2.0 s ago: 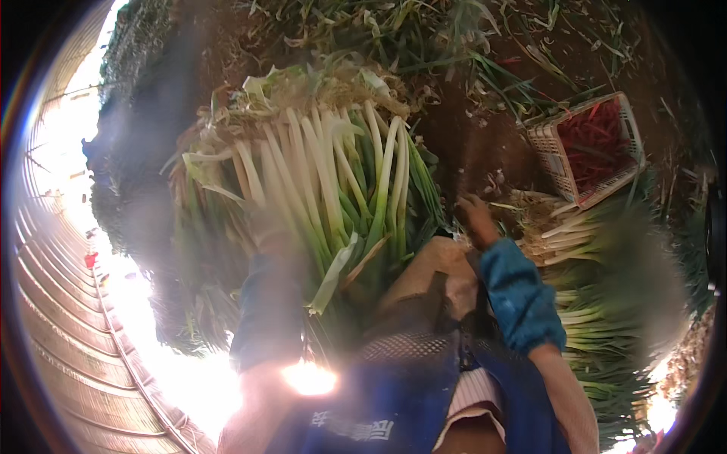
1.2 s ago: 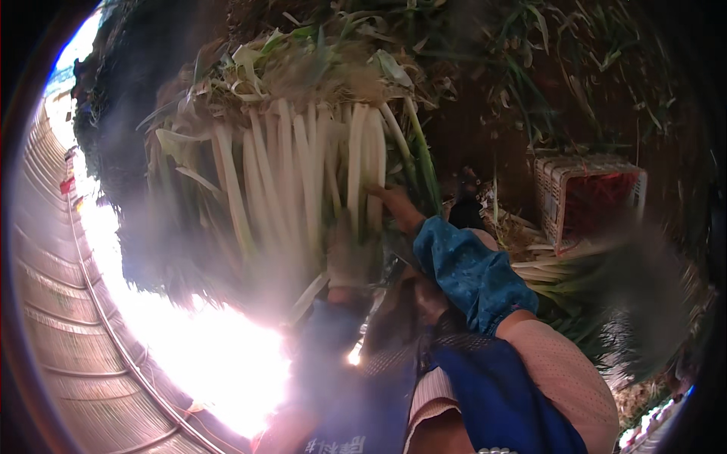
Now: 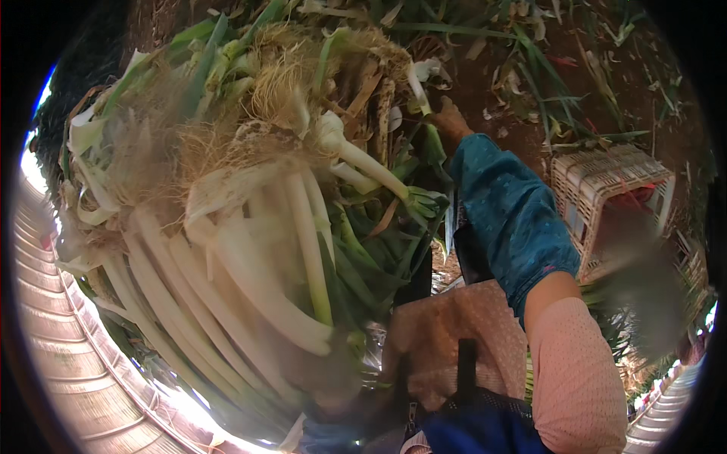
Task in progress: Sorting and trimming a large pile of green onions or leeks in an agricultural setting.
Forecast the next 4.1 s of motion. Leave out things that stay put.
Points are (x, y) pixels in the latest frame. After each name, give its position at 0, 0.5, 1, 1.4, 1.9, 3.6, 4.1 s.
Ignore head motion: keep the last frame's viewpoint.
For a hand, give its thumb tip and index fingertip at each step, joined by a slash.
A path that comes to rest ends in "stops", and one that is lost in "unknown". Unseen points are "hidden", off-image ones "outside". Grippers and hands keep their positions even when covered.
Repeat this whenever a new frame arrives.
green onion with loose pale skin: (431, 127) (397, 143) (408, 140) (358, 240) (351, 239) hidden hidden
bunch of peeled green onions: (298, 289) (296, 291) (309, 276) (303, 280) (308, 274) (329, 261) (335, 249)
left hand: (353, 337)/(314, 328) (340, 349)/(301, 338) (309, 368)/(269, 352) (305, 376)/(266, 356) (310, 358)/(270, 317) (349, 306)/(310, 283) (351, 305)/(316, 278)
right hand: (420, 114)/(444, 95) (385, 163)/(387, 145) (391, 158)/(408, 148) (336, 271)/(341, 270) (314, 283)/(310, 289) outside (330, 65)/(346, 49)

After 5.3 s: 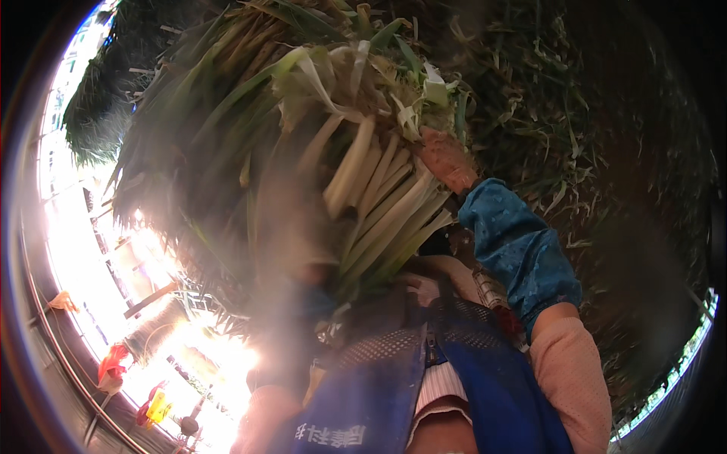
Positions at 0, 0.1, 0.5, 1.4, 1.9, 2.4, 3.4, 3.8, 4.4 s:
thick leafy green onion: hidden hidden hidden (349, 110) (467, 63) (481, 76) (442, 107) (321, 125) (341, 209)
left hand: (358, 212)/(318, 189) (361, 219)/(320, 193) (362, 221)/(321, 194) (367, 221)/(333, 195) (364, 225)/(342, 213) (408, 162)/(393, 131) (357, 161)/(351, 112) (247, 197)/(240, 153) (281, 235)/(273, 215)
right hand: (419, 143)/(417, 142) (418, 143)/(417, 142) (461, 36)/(479, 10) (405, 92)/(394, 82) (579, 23)/(577, 10) (577, 96)/(573, 67) (549, 95)/(529, 64) (629, 139)/(638, 132) (396, 186)/(402, 145)

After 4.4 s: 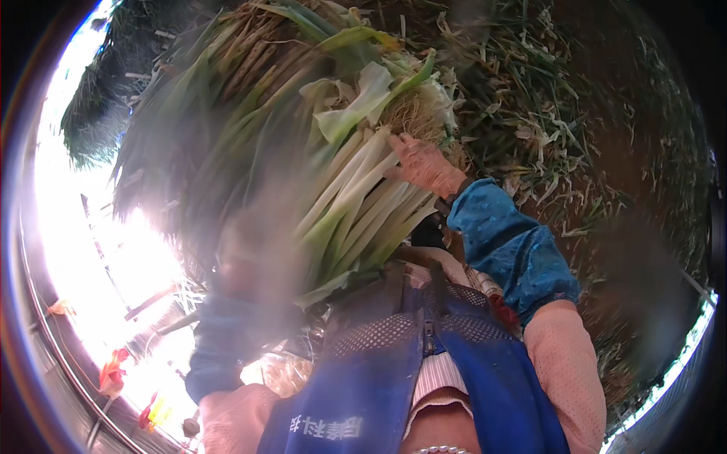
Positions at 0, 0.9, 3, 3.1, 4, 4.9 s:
bunch of peeled green onions: (375, 221) (375, 221) (375, 221) (375, 221) (376, 196) (370, 199)
left hand: (278, 218)/(270, 200) (350, 230)/(314, 199) (345, 220)/(309, 210) (377, 216)/(340, 198) (364, 219)/(333, 194) (362, 226)/(337, 205)
right hand: (387, 171)/(392, 133) (329, 149)/(315, 145) (425, 106)/(425, 103) (526, 62)/(527, 57) (430, 71)/(451, 65) (454, 73)/(462, 73)

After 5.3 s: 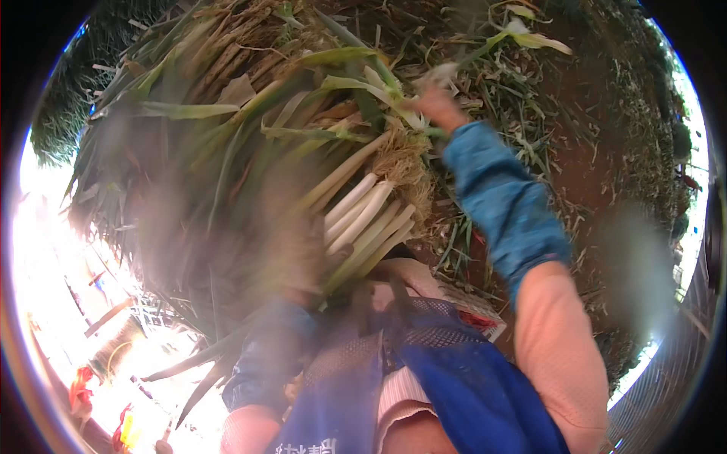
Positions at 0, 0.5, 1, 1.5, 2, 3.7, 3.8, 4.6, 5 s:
bunch of peeled green onions: (361, 225) (360, 228) (357, 227) (351, 236) (363, 231) (367, 233) (358, 234) (358, 232) (355, 245)
long white-stemmed green onion: hidden hidden hidden hidden hidden (320, 185) (320, 185) (333, 177) (351, 187)
left hand: (338, 246)/(306, 211) (343, 224)/(320, 214) (336, 226)/(314, 228) (338, 230)/(316, 231) (344, 224)/(318, 221) (347, 239)/(320, 233) (345, 240)/(318, 234) (348, 234)/(318, 220) (349, 208)/(324, 200)
right hand: (392, 101)/(421, 71) (442, 113)/(442, 105) (396, 135)/(386, 89) (341, 170)/(322, 149) (514, 68)/(517, 70) (397, 128)/(406, 118) (378, 144)/(391, 137) (361, 157)/(354, 147) (369, 179)/(363, 173)

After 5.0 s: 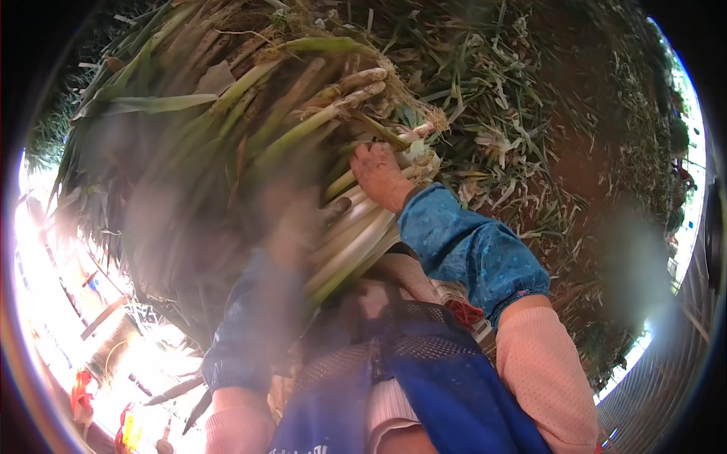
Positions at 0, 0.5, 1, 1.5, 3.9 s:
bunch of peeled green onions: (352, 238) (363, 240) (371, 242) stops
long white-stemmed green onion: (350, 179) (363, 182) (390, 173) (387, 174) (366, 205)
withered brown onion leaves: (384, 133) (374, 133) (498, 74) hidden hidden
left hand: (347, 200)/(321, 190) (359, 210)/(334, 207) (362, 216)/(337, 207) (365, 216)/(339, 210) (364, 231)/(344, 217)
right hand: (369, 169)/(364, 162) (397, 161)/(401, 145) (575, 67)/(580, 67) (440, 121)/(444, 114) (374, 200)/(371, 184)

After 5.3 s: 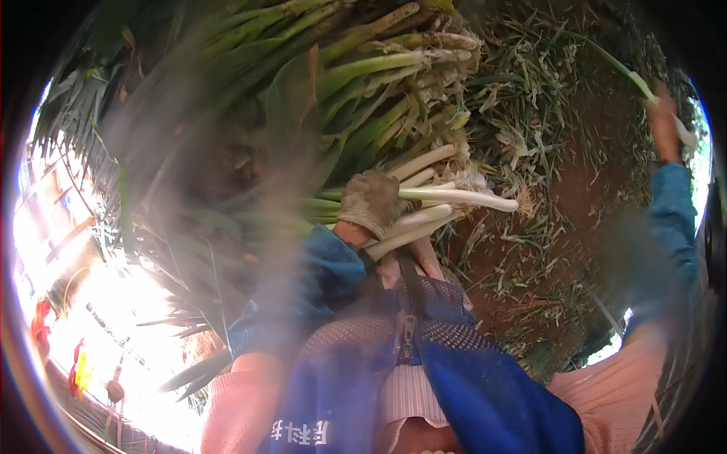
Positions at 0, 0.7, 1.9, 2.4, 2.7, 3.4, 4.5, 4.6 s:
bunch of peeled green onions: (409, 225) (417, 226) (433, 224) (427, 225) (431, 221) (432, 229) (419, 214) (419, 214)
long white-stemmed green onion: (443, 196) (453, 199) (460, 205) (450, 208) (452, 203) (458, 207) (442, 134) (441, 148)
green and white onion peelings: hidden hidden (491, 157) (487, 144) (533, 148) hidden hidden hidden
left hand: (416, 204)/(388, 184) (424, 210)/(392, 195) (438, 212)/(407, 197) (418, 212)/(393, 198) (428, 207)/(398, 195) (417, 211)/(391, 196) (400, 162)/(375, 160) (400, 166)/(373, 163)
right hand: (648, 93)/(656, 78) (592, 99)/(598, 96) (580, 146)/(582, 147) (468, 148)/(466, 149) (566, 148)/(571, 144) (575, 166)/(574, 159) (503, 176)/(506, 178) (495, 168)/(501, 173)

